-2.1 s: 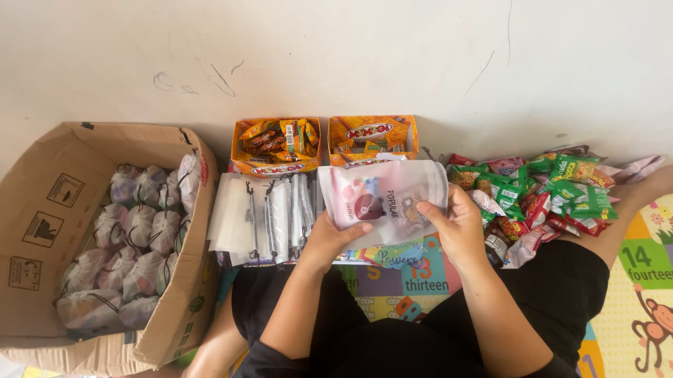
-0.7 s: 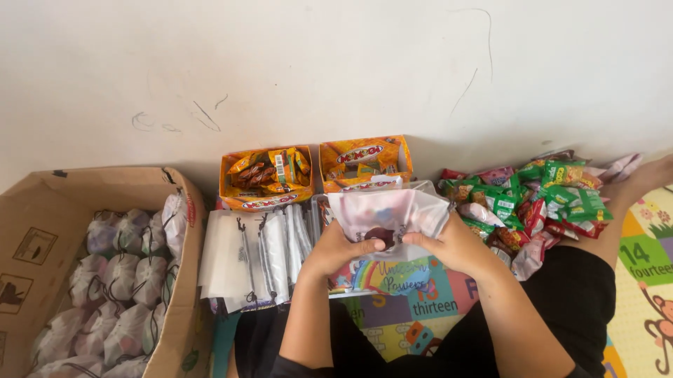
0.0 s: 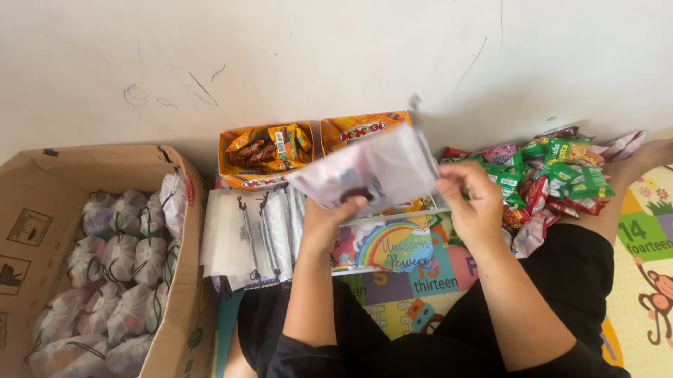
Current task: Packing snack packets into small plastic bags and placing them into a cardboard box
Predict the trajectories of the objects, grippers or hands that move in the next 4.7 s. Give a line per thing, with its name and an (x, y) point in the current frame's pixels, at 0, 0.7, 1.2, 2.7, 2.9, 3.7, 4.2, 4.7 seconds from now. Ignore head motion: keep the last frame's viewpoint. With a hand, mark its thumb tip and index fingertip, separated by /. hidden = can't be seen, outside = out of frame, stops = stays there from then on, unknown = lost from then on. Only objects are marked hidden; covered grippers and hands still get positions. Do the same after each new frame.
translucent drawstring bag with bear print: (366, 171) (361, 184) (371, 181) (397, 167) (415, 169) (371, 191) (378, 204) (371, 189)
orange snack packet: hidden (442, 154) (434, 178) hidden hidden (372, 181) stops
left hand: (376, 201)/(344, 171) (334, 202)/(337, 181) (356, 199)/(346, 183) (380, 195)/(367, 181) (382, 203)/(342, 170) (361, 196)/(343, 180) (365, 198)/(351, 184) (353, 197)/(342, 178)
right hand: (433, 179)/(436, 169) (442, 170)/(454, 163) (434, 191)/(443, 166) (379, 220)/(394, 184) (398, 215)/(406, 181) (424, 186)/(428, 164) (413, 202)/(413, 198) (409, 188)/(405, 182)

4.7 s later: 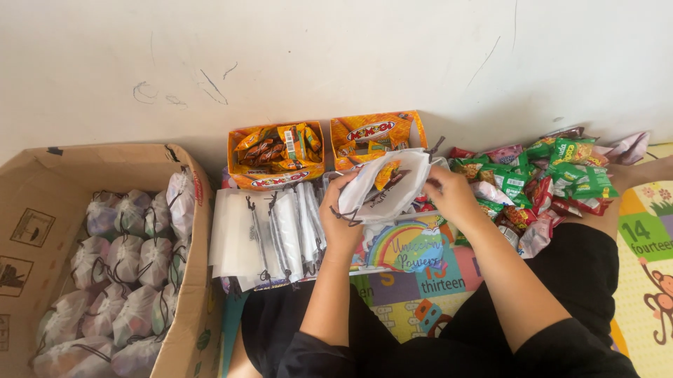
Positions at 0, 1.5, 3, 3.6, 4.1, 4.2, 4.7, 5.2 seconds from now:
translucent drawstring bag with bear print: (385, 186) (403, 182) (396, 193) (392, 195) (391, 197) (393, 197) (396, 196) (407, 187)
left hand: (366, 194)/(356, 175) (401, 210)/(377, 180) (334, 184)/(340, 178) (310, 183)/(318, 180) (301, 182)/(308, 181) (308, 183)/(298, 172) (384, 236)/(379, 174) (415, 225)/(376, 170)
right hand: (420, 186)/(416, 179) (455, 170)/(470, 146) (481, 155)/(468, 149) (509, 151)/(497, 148) (520, 150)/(508, 151) (510, 150)/(494, 152) (406, 185)/(406, 173) (449, 143)/(435, 128)

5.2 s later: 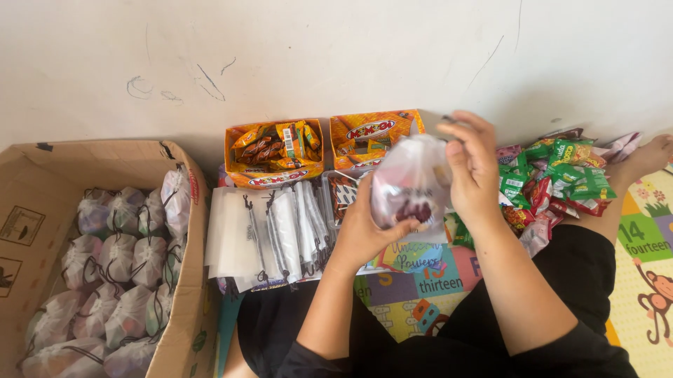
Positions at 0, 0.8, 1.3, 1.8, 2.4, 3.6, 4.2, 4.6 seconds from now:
translucent drawstring bag with bear print: (411, 187) (402, 188) (396, 197) (401, 192) (387, 179) (417, 201) (440, 192) (430, 192)
left hand: (419, 226)/(378, 169) (380, 196)/(364, 167) (358, 183)/(361, 190) (340, 182)/(349, 185) (392, 193)/(316, 161) (365, 180)/(371, 184) (386, 189)/(379, 178) (405, 197)/(399, 180)
right hand: (455, 143)/(440, 127) (432, 191)/(427, 171) (435, 182)/(432, 191) (458, 170)/(442, 169) (482, 169)/(451, 163) (468, 165)/(452, 175) (496, 164)/(478, 172) (487, 179)/(463, 190)

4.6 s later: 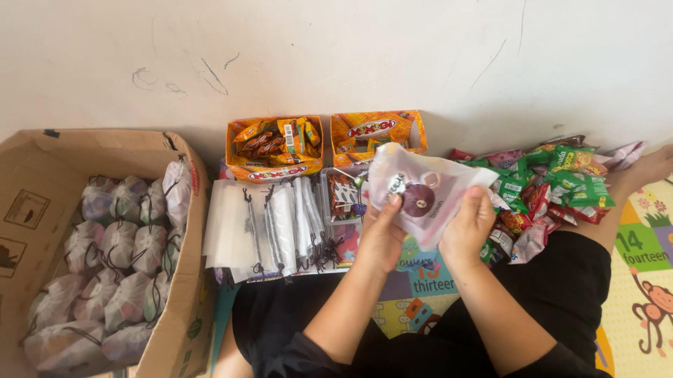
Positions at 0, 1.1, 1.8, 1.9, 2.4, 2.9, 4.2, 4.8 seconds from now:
translucent drawstring bag with bear print: (423, 193) (58, 280) (148, 182) (150, 185) stops
green Garuda Rosta packet: hidden hidden hidden hidden hidden hidden (401, 196) (407, 181)
left hand: (398, 196)/(394, 180) (83, 286)/(4, 312) (155, 201)/(135, 177) (153, 211)/(146, 186) (264, 190)/(240, 163) (393, 222)/(389, 199) (397, 204)/(393, 186) (395, 217)/(382, 202)
right hand: (478, 182)/(455, 192) (374, 237)/(372, 236) (372, 239)/(370, 237) (371, 240)/(369, 237) (371, 238)/(369, 235) (506, 191)/(512, 187) (411, 225)/(418, 194) (422, 183)/(426, 162)

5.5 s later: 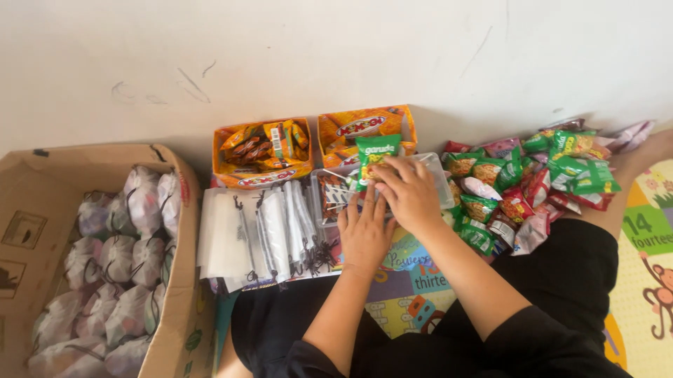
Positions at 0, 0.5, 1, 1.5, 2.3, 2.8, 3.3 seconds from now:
pink and white Sponge snack packet: (481, 189) (481, 189) (481, 189) (486, 186) (493, 180) (391, 200) (385, 182)
left hand: (397, 217)/(383, 192) (394, 220)/(383, 190) (394, 217)/(385, 190) (395, 218)/(384, 191) (413, 224)/(406, 195) (395, 221)/(366, 179) (393, 214)/(384, 186)
right hand: (376, 184)/(371, 168) (421, 207)/(421, 186) (490, 213)/(496, 207) (484, 206)/(491, 198) (514, 179)/(533, 161) (398, 216)/(411, 184) (384, 191)/(404, 163)

